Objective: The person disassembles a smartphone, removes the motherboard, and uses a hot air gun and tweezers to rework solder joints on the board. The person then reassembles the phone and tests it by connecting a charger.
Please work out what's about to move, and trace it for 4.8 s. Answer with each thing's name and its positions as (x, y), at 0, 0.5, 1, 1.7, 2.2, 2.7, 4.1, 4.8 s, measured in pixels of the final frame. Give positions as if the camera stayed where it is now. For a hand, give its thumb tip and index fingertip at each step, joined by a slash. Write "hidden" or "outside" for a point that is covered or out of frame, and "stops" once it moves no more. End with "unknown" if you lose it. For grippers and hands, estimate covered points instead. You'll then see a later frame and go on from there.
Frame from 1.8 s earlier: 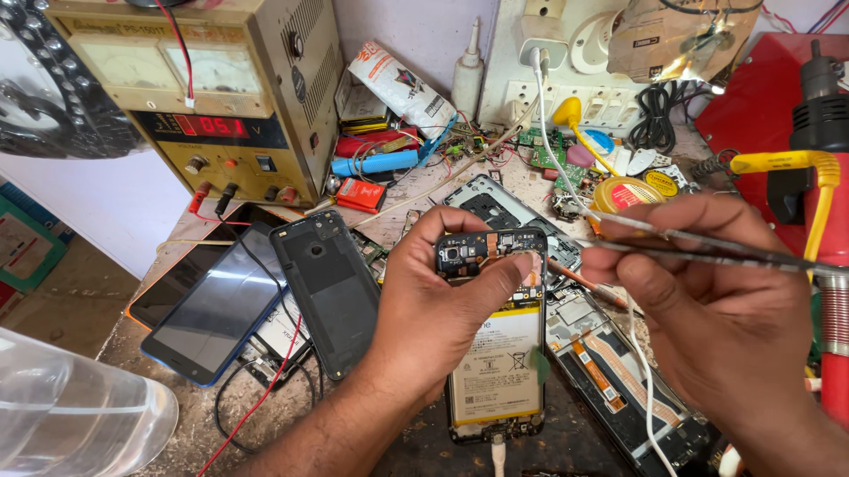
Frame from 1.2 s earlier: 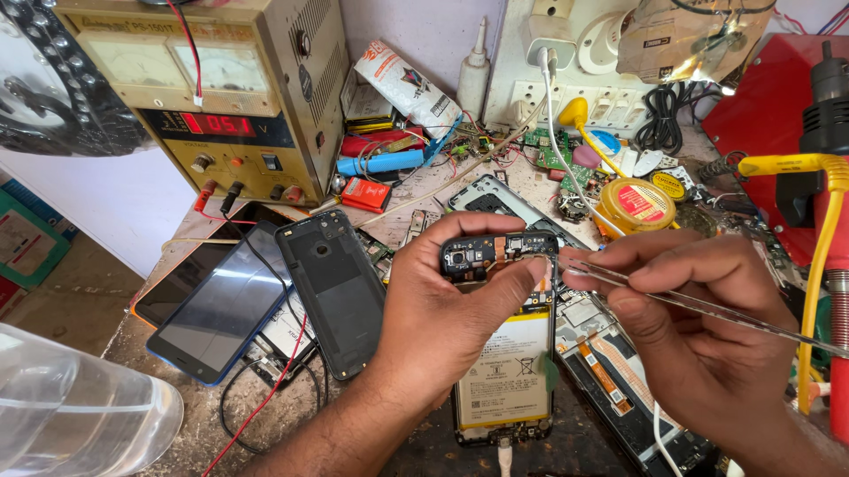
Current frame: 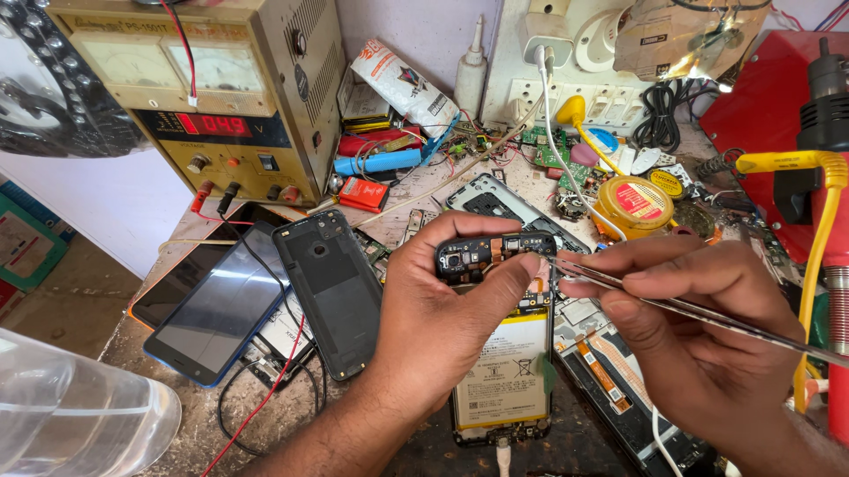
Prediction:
black metal tweezers: (696, 311) (694, 327) (661, 366) (624, 377) (705, 343) (688, 316) (699, 328) (716, 319)
left hand: (532, 266)/(519, 237) (534, 268)/(521, 238) (533, 269)/(518, 244) (534, 272)/(519, 250) (533, 269)/(516, 246) (548, 279)/(531, 256) (537, 269)/(525, 246) (542, 273)/(528, 251)
right hand: (621, 303)/(643, 274) (607, 303)/(629, 283) (579, 311)/(608, 301) (557, 322)/(585, 318) (662, 272)/(666, 228) (575, 279)/(601, 253) (575, 288)/(589, 270) (579, 284)/(596, 269)

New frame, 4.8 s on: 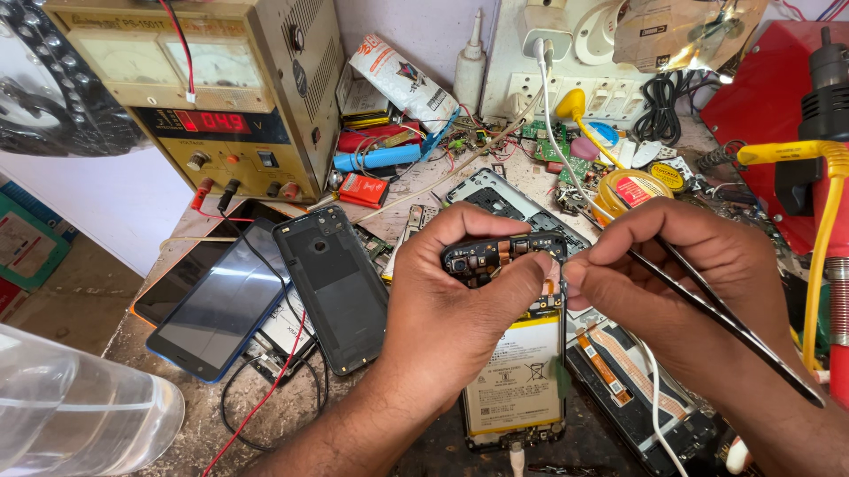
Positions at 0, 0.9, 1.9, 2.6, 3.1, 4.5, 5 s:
opened smartphone with exposed battery: (512, 342) (512, 340) (519, 245) (564, 306) (562, 307) (550, 311) (562, 321)
black metal tweezers: (716, 311) (693, 314) (654, 302) (711, 307) (698, 303) (737, 300) (741, 304)
white charging cable: (517, 461) (517, 461) (561, 388) (562, 423) (563, 429) (566, 442) (582, 449)
left hand: (542, 266)/(528, 245) (538, 261)/(522, 239) (490, 220)/(499, 198) (549, 301)/(561, 261) (554, 304)/(563, 261) (543, 277)/(549, 253) (553, 303)/(556, 257)
right hand: (580, 278)/(596, 263) (574, 287)/(583, 267) (567, 277)/(547, 260) (597, 279)/(577, 253) (583, 282)/(573, 257) (619, 263)/(581, 249) (623, 270)/(605, 233)

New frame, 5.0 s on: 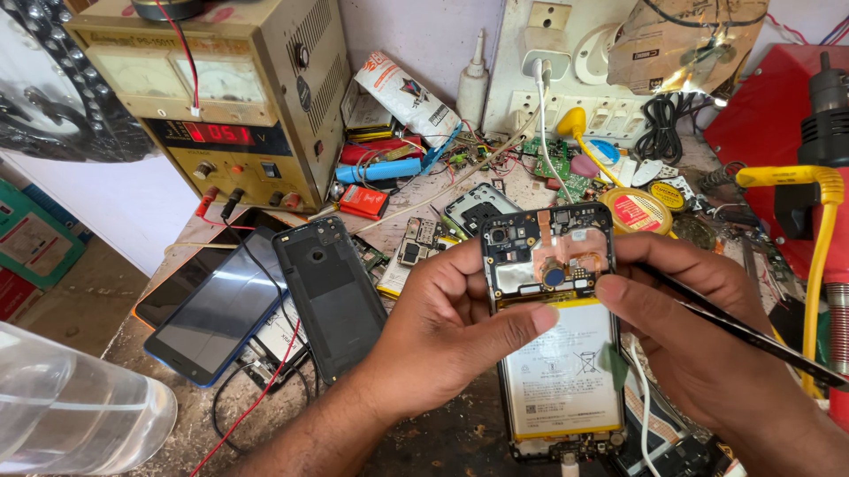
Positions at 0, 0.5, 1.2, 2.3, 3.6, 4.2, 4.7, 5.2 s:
opened smartphone with exposed battery: (554, 338) (507, 265) (519, 214) (534, 207) (576, 261) (558, 266) (514, 221) (487, 236)
black metal tweezers: (736, 327) (667, 323) (685, 307) (687, 304) (726, 293) (693, 271) (620, 364) (624, 376)
white charging cable: (570, 469) (574, 418) (563, 398) (557, 385) (559, 417) (586, 419) (629, 398) (628, 397)
left hand: (543, 320)/(548, 274) (490, 241)/(484, 214) (518, 299)/(518, 212) (518, 316)/(512, 198) (540, 365)/(552, 248) (525, 300)/(541, 249) (502, 271)/(494, 204) (493, 275)/(443, 182)
right hand: (617, 288)/(601, 250) (562, 317)/(554, 281) (595, 279)/(573, 249) (606, 274)/(584, 245) (631, 243)/(610, 232) (617, 222)/(579, 213) (533, 338)/(553, 257) (526, 356)/(541, 273)

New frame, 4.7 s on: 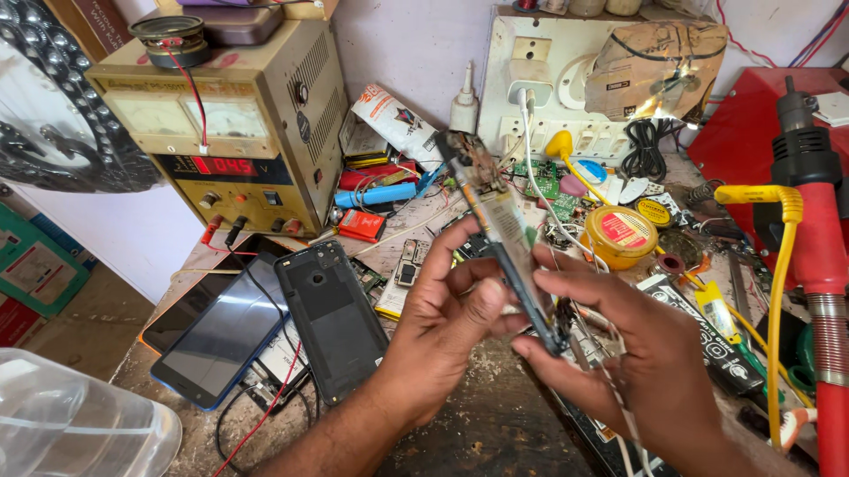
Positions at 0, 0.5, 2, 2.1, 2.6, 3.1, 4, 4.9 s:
opened smartphone with exposed battery: (504, 241) (478, 256) (510, 288) (512, 289) (519, 280) (520, 271) (518, 261) (501, 283)
black metal tweezers: (610, 378) (613, 389) (620, 350) (622, 351) (633, 303) (623, 307) (630, 324) (620, 344)
white charging cable: (621, 411) (619, 409) (551, 429) (551, 428) (584, 427) (598, 418) (532, 422) (517, 433)
left hand: (494, 290)/(485, 225) (485, 293)/(436, 205) (481, 270)/(505, 275) (481, 270)/(505, 275) (456, 252)/(464, 215) (495, 284)/(469, 213) (494, 298)/(482, 222) (436, 246)/(475, 212)
right hand: (527, 354)/(542, 275) (520, 372)/(530, 291) (546, 362)/(531, 263) (548, 362)/(532, 265) (554, 280)/(534, 273) (550, 290)/(524, 292) (548, 298)/(538, 270) (535, 322)/(520, 295)

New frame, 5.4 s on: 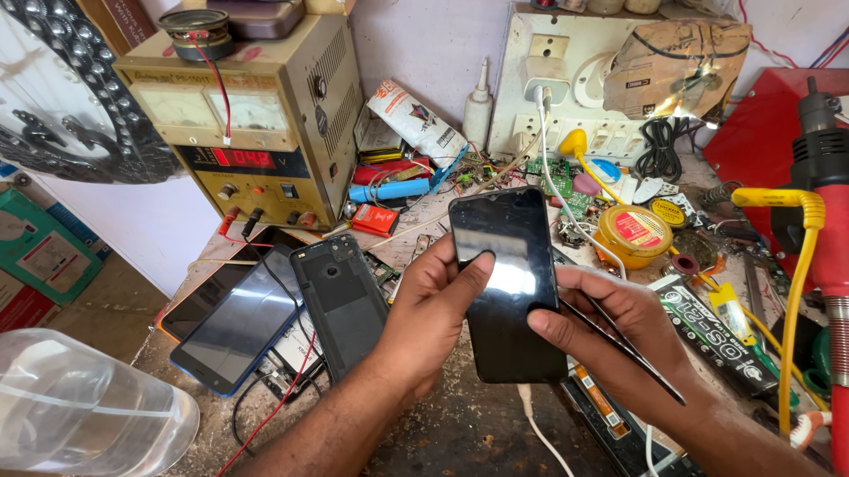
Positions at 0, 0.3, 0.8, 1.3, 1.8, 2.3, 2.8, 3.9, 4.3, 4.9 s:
opened smartphone with exposed battery: (509, 285) (471, 275) (402, 269) (352, 266) (355, 263) (376, 262) (383, 259) (405, 310) (403, 305) (395, 306)
black metal tweezers: (621, 344) (674, 310) (648, 309) (628, 270) (536, 335) (483, 371) (525, 367) stops
loose phone motherboard: (423, 246) (423, 246) (423, 246) (423, 246) (423, 246) (423, 246) (439, 253) (527, 231) (516, 232) (515, 213)
white charging cable: (535, 427) (501, 427) (472, 433) (452, 421) (453, 423) (452, 423) (457, 423) stops
left hand: (487, 262)/(502, 248) (445, 236)/(462, 231) (360, 195)/(401, 219) (322, 202)/(366, 217) (318, 193)/(367, 215) (342, 196)/(385, 218) (349, 193)/(391, 217) (381, 217)/(431, 252) (376, 218)/(423, 247) (373, 225)/(422, 249)
right hand: (538, 323)/(528, 293) (608, 254)/(573, 247) (583, 267)/(566, 254) (626, 268)/(577, 306) (511, 348)/(516, 305) (495, 368)/(506, 319) (439, 294)/(454, 227) (559, 287)/(545, 171) (550, 287)/(527, 179) (574, 242)/(554, 187)

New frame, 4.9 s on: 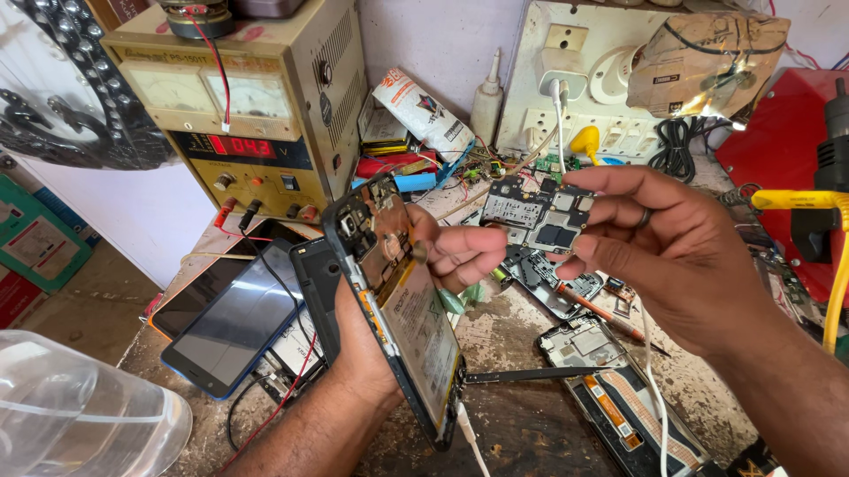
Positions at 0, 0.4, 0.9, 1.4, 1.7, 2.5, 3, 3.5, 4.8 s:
opened smartphone with exposed battery: (401, 307) (398, 308) (394, 307) (392, 309) (398, 308) (422, 324) (429, 334) (419, 330) (387, 327)
loose phone motherboard: (537, 215) (536, 212) (536, 213) (534, 214) (532, 213) (565, 260) (564, 288) (527, 272) (542, 218)
white charging cable: (470, 437) (469, 438) (468, 438) (469, 437) (469, 437) (458, 455) (449, 460) (462, 453) (467, 446)
left hand: (380, 222)/(430, 248) (378, 220)/(421, 250) (371, 218)/(419, 250) (368, 212)/(412, 246) (370, 213)/(416, 247) (413, 223)/(450, 263) (445, 235)/(522, 271) (403, 231)/(499, 227) (404, 248)/(484, 226)
right hand: (589, 244)/(569, 186) (590, 241)/(570, 178) (595, 244)/(572, 176) (586, 249)/(571, 181) (590, 250)/(573, 184) (589, 226)/(586, 201) (565, 255)/(568, 229) (536, 285)/(524, 226) (601, 225)/(572, 202)

